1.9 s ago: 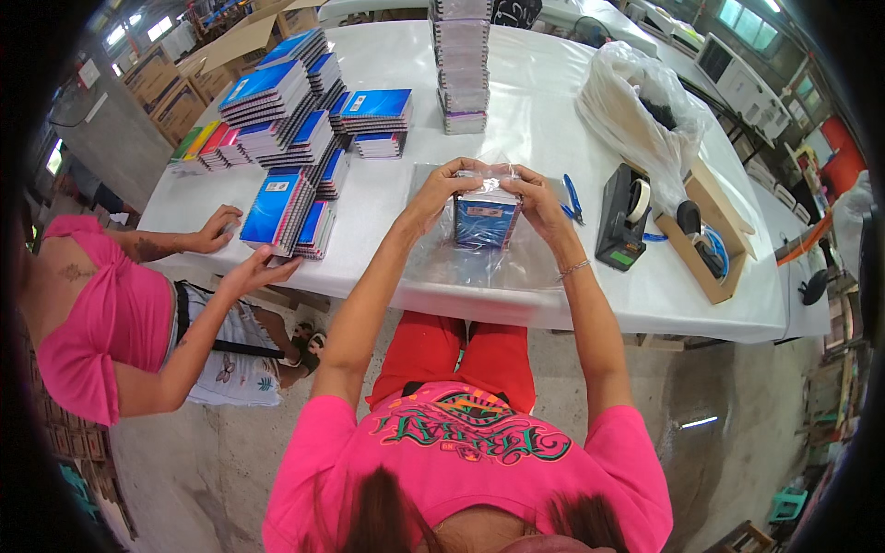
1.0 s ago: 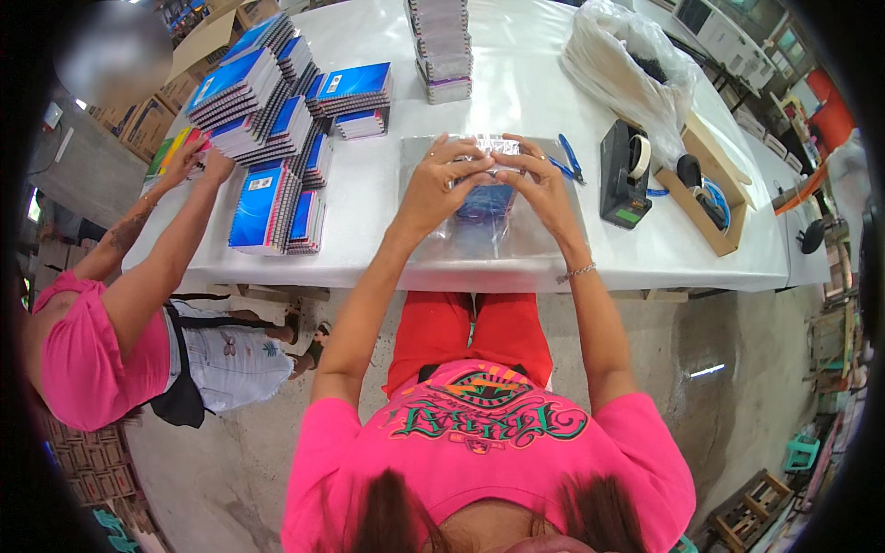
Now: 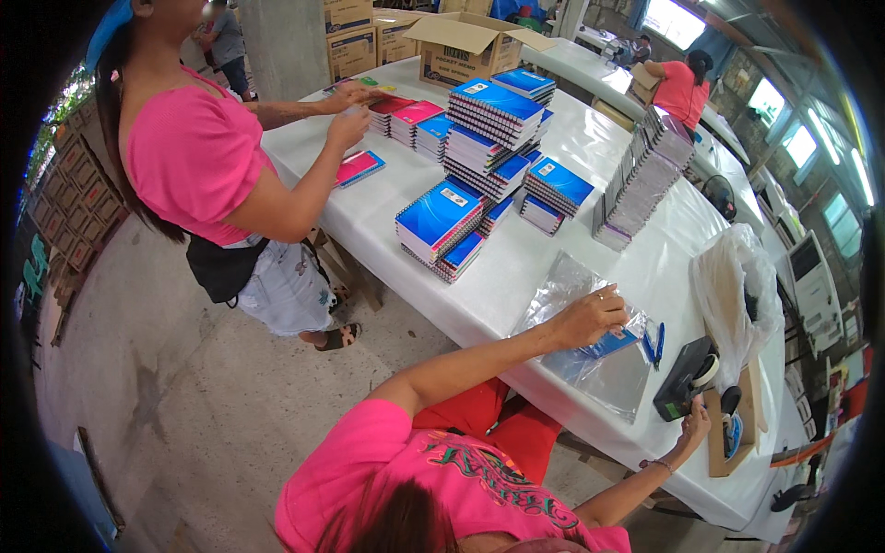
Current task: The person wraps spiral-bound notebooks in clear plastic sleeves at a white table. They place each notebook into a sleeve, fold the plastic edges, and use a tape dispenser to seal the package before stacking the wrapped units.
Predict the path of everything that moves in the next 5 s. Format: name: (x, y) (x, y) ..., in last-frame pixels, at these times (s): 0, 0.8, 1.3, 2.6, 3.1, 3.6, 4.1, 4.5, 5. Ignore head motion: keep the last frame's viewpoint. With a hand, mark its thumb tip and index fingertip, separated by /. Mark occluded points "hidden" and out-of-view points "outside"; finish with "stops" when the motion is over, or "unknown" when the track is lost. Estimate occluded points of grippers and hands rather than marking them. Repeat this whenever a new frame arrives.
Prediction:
plastic-wrapped bundle of spiral notebooks: (606, 336) (612, 329) (612, 328) (633, 322) (603, 323) stops
left hand: (615, 327)/(620, 322) (607, 319)/(614, 313) (607, 322)/(609, 321) (639, 325)/(655, 270) (579, 333)/(585, 279) (627, 294)/(623, 284) (609, 272)/(627, 250) (580, 284)/(584, 259) (594, 325)/(601, 302)
right hand: (698, 394)/(692, 403) (670, 435)/(664, 441) (632, 326)/(622, 338) (577, 343)/(570, 322) (603, 350)/(632, 312) (667, 320)/(668, 313) (649, 290)/(648, 279) (640, 348)/(666, 321) (589, 347)/(623, 318)

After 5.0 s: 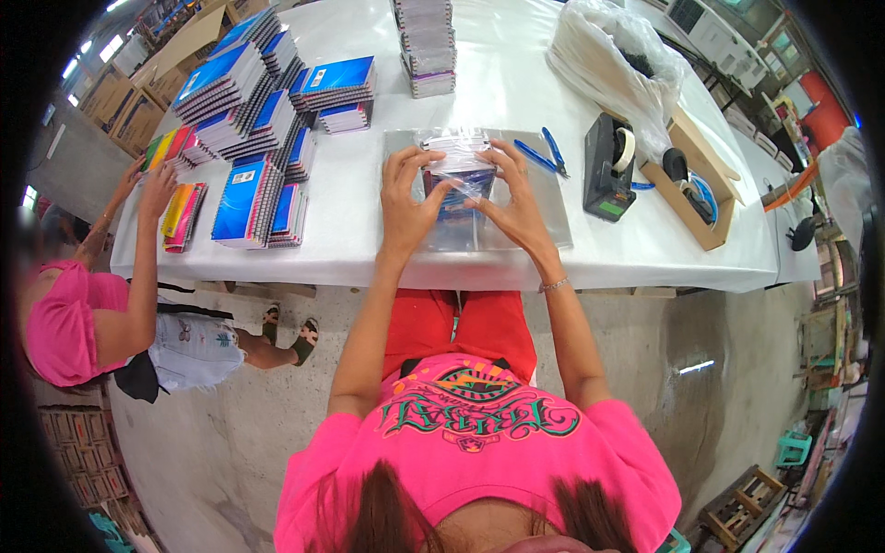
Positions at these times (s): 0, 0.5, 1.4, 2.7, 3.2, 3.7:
left hand: (450, 182)/(438, 156) (456, 165)/(454, 160) (452, 147)/(452, 133) (456, 159)/(455, 150) (450, 172)/(455, 160) (458, 171)/(456, 163)
right hand: (465, 205)/(480, 154) (472, 164)/(472, 158) (473, 145)/(461, 138) (470, 171)/(465, 150) (470, 174)/(476, 159) (640, 177)/(629, 191)

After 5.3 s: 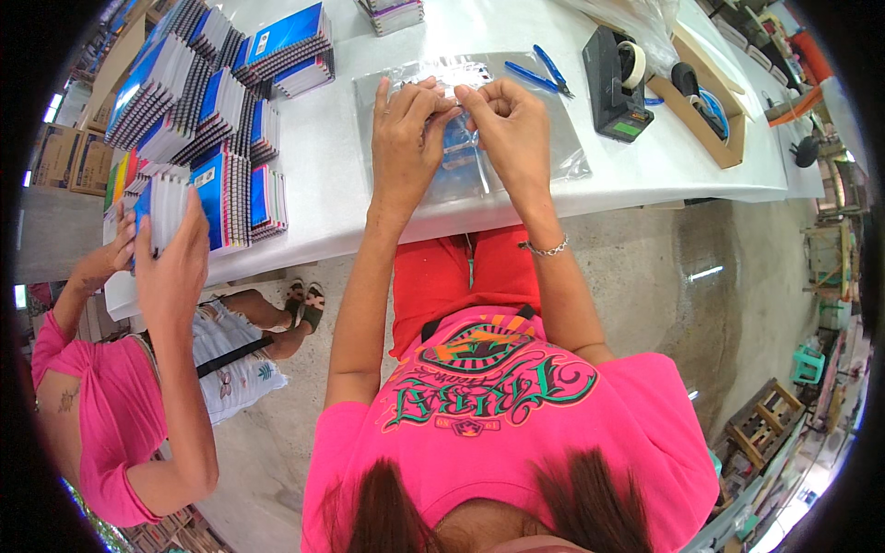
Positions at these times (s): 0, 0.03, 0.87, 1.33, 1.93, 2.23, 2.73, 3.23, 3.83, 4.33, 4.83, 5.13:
plastic-wrapped bundle of spiral notebooks: (456, 124) (456, 125) (456, 114) (457, 113) (453, 117) (456, 110) outside stops
stack of blue spiral notebooks: (283, 41) (283, 41) (283, 41) (283, 41) (283, 41) (283, 41) (283, 41) (283, 41) (296, 38) (380, 82) (472, 122) (473, 119)
left hand: (448, 111)/(447, 107) (449, 111)/(447, 107) (436, 127)/(456, 69) (436, 131)/(451, 74) (368, 169)/(309, 141) (351, 172)/(315, 155) (348, 178)/(328, 164) (349, 180)/(335, 165) (344, 175)/(323, 166) (385, 86)/(375, 77) (489, 147)/(440, 97) (494, 148)/(440, 98)
right hand: (462, 92)/(471, 110) (461, 92)/(471, 110) (452, 100)/(474, 115) (461, 137)/(493, 145) (454, 129)/(428, 65) (460, 111)/(431, 61) (475, 9)/outside (331, 14)/(353, 12) (318, 28)/(326, 24) (424, 107)/(438, 64) (489, 154)/(487, 96) (489, 158)/(480, 105)

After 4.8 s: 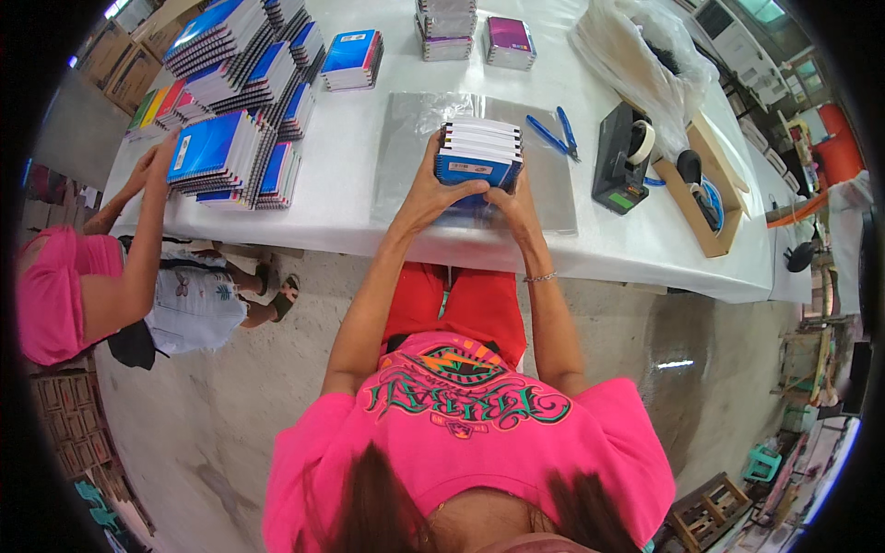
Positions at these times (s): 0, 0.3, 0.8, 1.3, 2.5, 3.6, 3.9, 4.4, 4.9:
left hand: (488, 185)/(458, 130) (492, 187)/(458, 131) (494, 189)/(458, 131) (490, 190)/(464, 129) (471, 145)/(464, 151) (416, 188)/(387, 163) (453, 200)/(436, 171) (457, 194)/(439, 168) (539, 224)/(535, 218)
right hand: (487, 192)/(501, 140) (486, 196)/(493, 147) (484, 192)/(497, 150) (496, 199)/(502, 155) (499, 151)/(491, 163) (544, 202)/(563, 186) (520, 203)/(527, 179) (502, 199)/(515, 180) (574, 150)/(579, 135)

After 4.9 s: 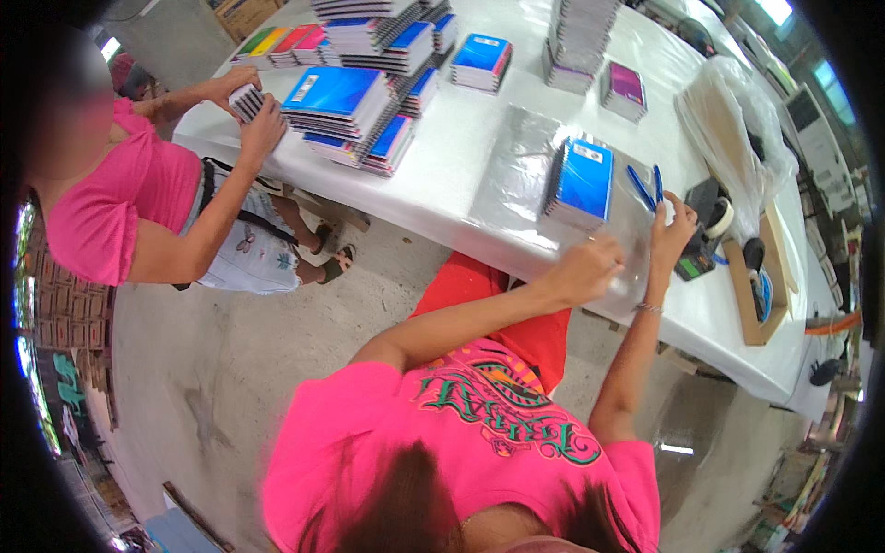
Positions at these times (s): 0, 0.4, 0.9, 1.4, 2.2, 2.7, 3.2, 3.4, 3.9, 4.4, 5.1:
blue-handled cutting pliers: (647, 189) (647, 189) (647, 189) (685, 179) (666, 209) (675, 209) (666, 210) (656, 212) (649, 205) stops
left hand: (614, 267)/(612, 259) (641, 266)/(637, 258) (641, 246)/(639, 244) (626, 233)/(629, 234) (629, 233)/(626, 232) (625, 245)/(628, 236) (624, 252)/(621, 212) (628, 254)/(623, 208) (618, 239)/(644, 197) (589, 278)/(594, 258) (550, 220)/(570, 232)
right hand: (658, 207)/(665, 194) (661, 195)/(668, 190) (672, 182)/(676, 184) (681, 178)/(684, 181) (660, 210)/(665, 216) (656, 201)/(652, 201) (654, 213)/(660, 218) (651, 210)/(661, 216) (642, 198)/(649, 201) (617, 248)/(645, 220) (628, 250)/(650, 227)

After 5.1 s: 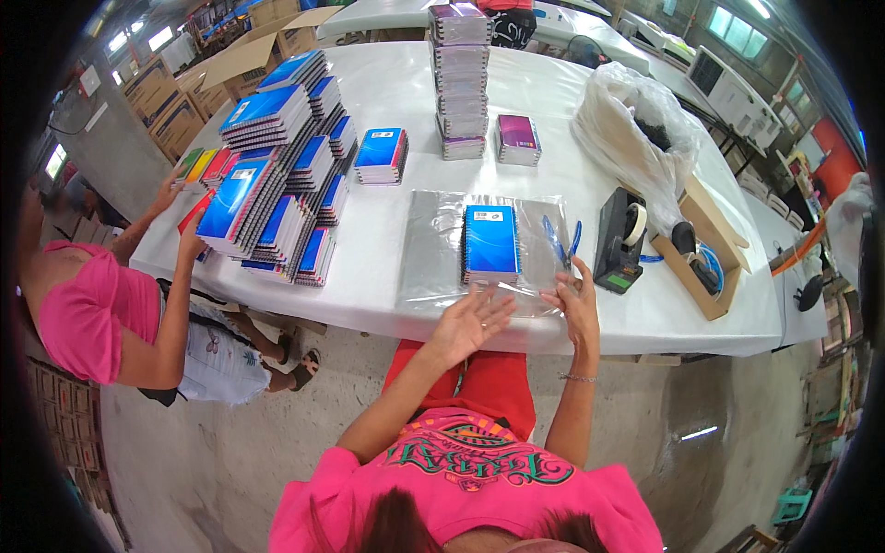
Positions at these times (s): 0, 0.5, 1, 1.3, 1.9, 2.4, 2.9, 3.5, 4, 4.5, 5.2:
left hand: (473, 287)/(497, 291) (432, 278)/(400, 263) (412, 261)/(419, 256) (402, 268)/(415, 270) (425, 291)/(420, 279) (434, 254)/(403, 249) (450, 228)/(428, 222) (464, 207)/(452, 210) (484, 218)/(475, 218) (472, 228)/(475, 228) (497, 267)/(494, 219)
right hand: (558, 289)/(575, 259) (555, 295)/(583, 257) (565, 280)/(582, 256) (565, 281)/(575, 261) (551, 274)/(573, 237) (547, 265)/(574, 222) (536, 237)/(544, 234) (522, 221)/(529, 230) (503, 225)/(511, 228) stops

